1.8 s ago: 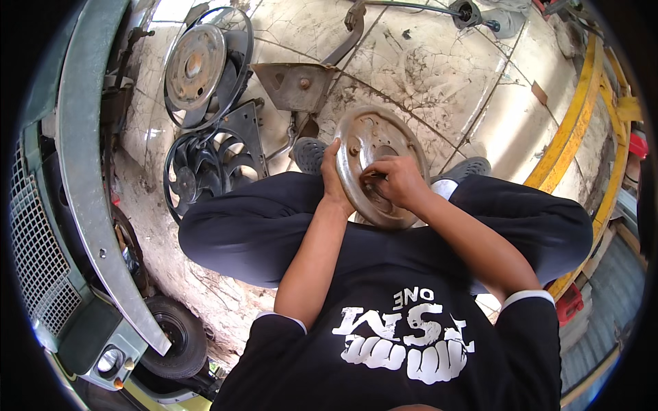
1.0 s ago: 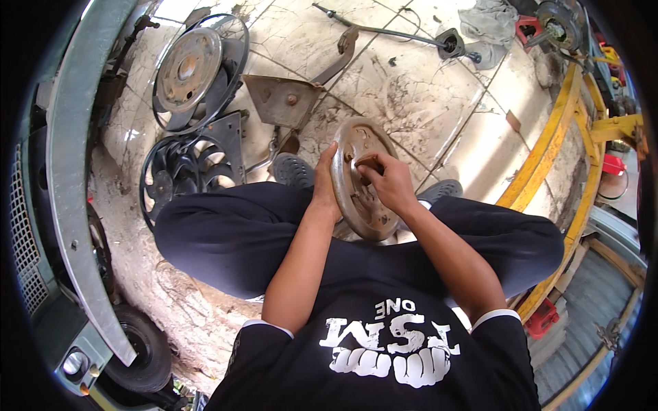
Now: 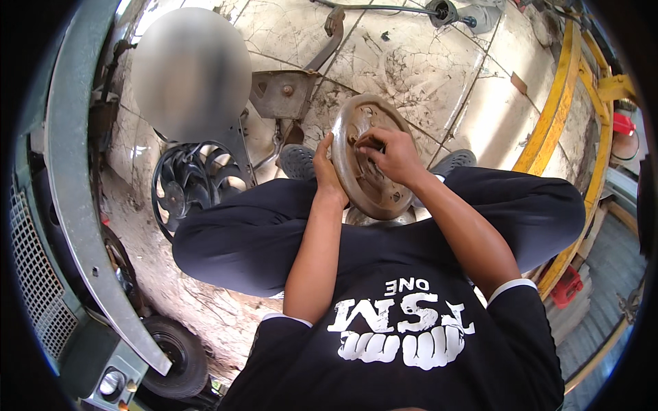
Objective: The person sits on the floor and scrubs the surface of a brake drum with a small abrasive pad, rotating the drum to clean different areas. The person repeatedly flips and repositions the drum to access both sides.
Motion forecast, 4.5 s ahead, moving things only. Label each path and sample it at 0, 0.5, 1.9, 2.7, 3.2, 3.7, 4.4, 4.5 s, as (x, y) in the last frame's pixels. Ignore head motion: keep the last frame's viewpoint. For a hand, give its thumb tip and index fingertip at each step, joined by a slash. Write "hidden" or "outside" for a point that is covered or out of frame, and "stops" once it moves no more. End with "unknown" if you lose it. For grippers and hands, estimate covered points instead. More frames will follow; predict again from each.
small brown abrasive pad: (369, 147) (358, 159) (429, 163) (379, 163) (375, 170) (377, 163) (374, 169) (373, 169)
left hand: (325, 133)/(351, 133) (323, 133)/(352, 129) (330, 131)/(365, 128) (335, 130)/(368, 129) (332, 133)/(362, 132) (334, 126)/(363, 127) (329, 137)/(360, 134) (329, 138)/(359, 136)
right hand: (363, 150)/(361, 141) (356, 163)/(350, 157) (429, 149)/(430, 145) (372, 165)/(377, 157) (365, 177)/(371, 163) (366, 169)/(369, 162) (363, 174)/(369, 173) (363, 175)/(369, 173)

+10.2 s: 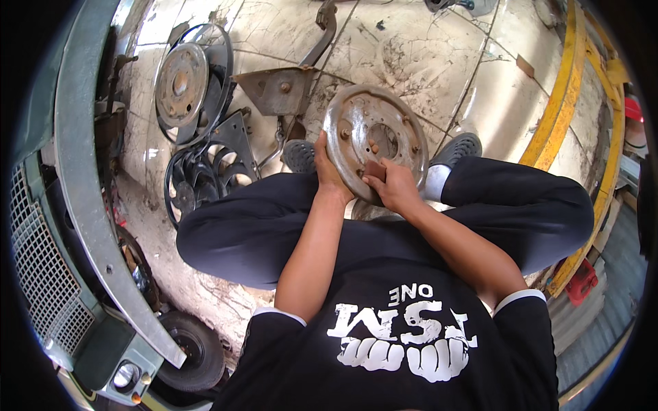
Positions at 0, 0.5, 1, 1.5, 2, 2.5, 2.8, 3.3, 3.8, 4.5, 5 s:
round rusty metal brake drum plate: (376, 144) (374, 143) (370, 145) (369, 145) (370, 144) (367, 141) (368, 142) (367, 134) (358, 108) (352, 109) (363, 102)
small brown abrasive pad: (375, 171) (384, 170) (381, 166) (377, 166) (381, 166) (377, 167) (372, 152) (408, 103) (392, 111) (368, 127) (399, 97)
left hand: (320, 132)/(358, 126) (326, 133)/(360, 126) (320, 134)/(356, 127) (317, 137)/(354, 127) (314, 135)/(350, 124) (315, 129)/(351, 121) (312, 131)/(347, 122) (341, 150)/(353, 121) (337, 131)/(336, 111) (321, 115)/(340, 100) (359, 99)/(367, 103)
right hand: (363, 177)/(375, 163) (368, 177)/(381, 168) (367, 172)/(379, 168) (365, 174)/(377, 168) (366, 177)/(378, 167) (367, 180)/(381, 170) (362, 165)/(378, 154) (397, 104)/(408, 92) (382, 111)/(394, 105) (360, 133)/(371, 118) (397, 95)/(401, 89)

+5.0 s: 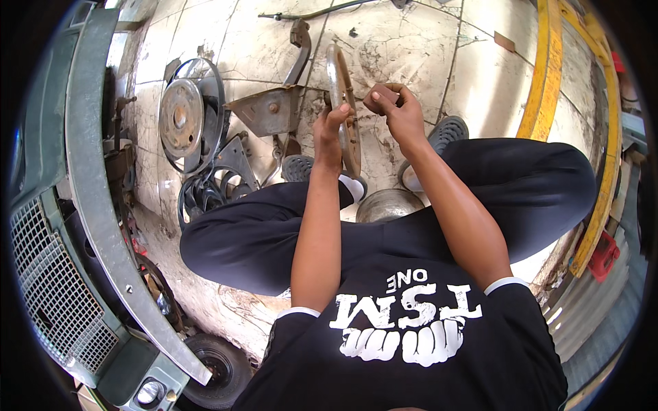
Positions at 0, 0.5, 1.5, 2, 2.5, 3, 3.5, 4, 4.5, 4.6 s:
round rusty metal brake drum plate: (342, 109) (364, 103) (371, 104) (362, 104) (335, 110) (338, 137) (350, 149) (350, 150) (351, 145) (350, 144)
small brown abrasive pad: (378, 98) (394, 94) (450, 101) (421, 80) (371, 89) (347, 123) (351, 149) (353, 159) (359, 144) (364, 140)
left hand: (335, 106)/(347, 109) (378, 127)/(367, 115) (418, 130)/(387, 87) (359, 96)/(363, 89) (292, 86)/(325, 87) (296, 132)/(317, 119) (299, 146)/(333, 129) (299, 148)/(332, 131) (302, 138)/(336, 121) (301, 134)/(333, 117)
right hand: (375, 96)/(380, 89) (391, 87)/(395, 84) (457, 93)/(457, 94) (429, 68)/(427, 68) (362, 85)/(374, 80) (336, 131)/(339, 114) (342, 161)/(348, 144) (341, 165)/(347, 157) (348, 148)/(356, 146) (354, 139)/(360, 137)

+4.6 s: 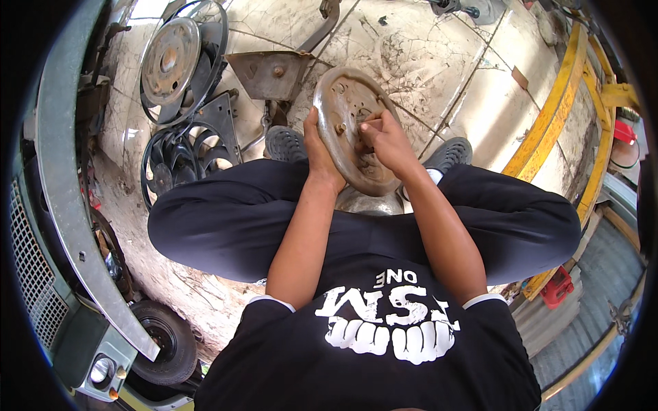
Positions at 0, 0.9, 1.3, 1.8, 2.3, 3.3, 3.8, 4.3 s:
small brown abrasive pad: (369, 129) (362, 120) (361, 107) (362, 121) (362, 113) (362, 123) (360, 132) (364, 131)
left hand: (312, 108)/(347, 98) (312, 107)/(346, 97) (312, 109)/(346, 100) (321, 104)/(357, 99) stops
right hand: (360, 126)/(365, 126) (355, 125)/(356, 112) (353, 115)/(360, 100) (349, 130)/(353, 119) (349, 124)/(357, 118) (352, 130)/(362, 123) (351, 137)/(365, 133) (352, 133)/(365, 134)

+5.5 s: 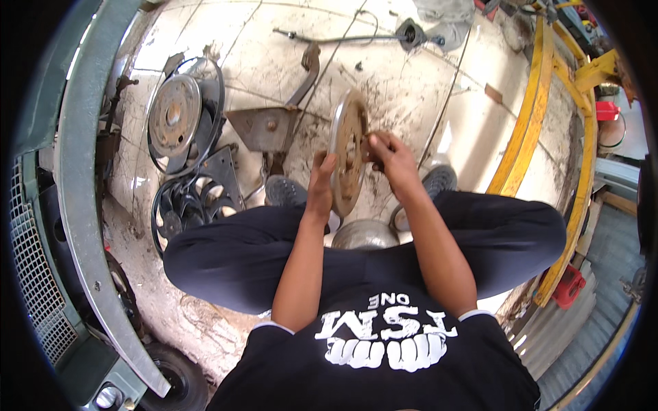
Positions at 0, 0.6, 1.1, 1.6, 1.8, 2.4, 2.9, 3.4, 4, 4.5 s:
round rusty metal brake drum plate: (349, 153) (341, 170) (357, 153) (352, 157) (346, 160) (332, 158) (335, 156) (344, 164) (348, 170) (349, 171)
small brown abrasive pad: (374, 147) (384, 143) (418, 145) (388, 144) (380, 147) (383, 148) (362, 153) (354, 166) (360, 183) (360, 155)
left hand: (329, 157)/(341, 151) (326, 160)/(343, 153) (363, 163)/(353, 131) (353, 169)/(346, 137) (348, 164)/(337, 141) (317, 147)/(333, 145) (316, 142)/(337, 143) (316, 132)/(348, 132) (336, 138)/(353, 147) (334, 138)/(359, 157)
right hand: (372, 137)/(368, 134) (382, 133)/(381, 129) (418, 136)/(419, 132) (401, 132)/(390, 132) (385, 137)/(385, 133) (377, 151)/(379, 137) (357, 153)/(356, 147) (348, 169)/(347, 158) (348, 184)/(350, 173) (354, 148)/(352, 143)

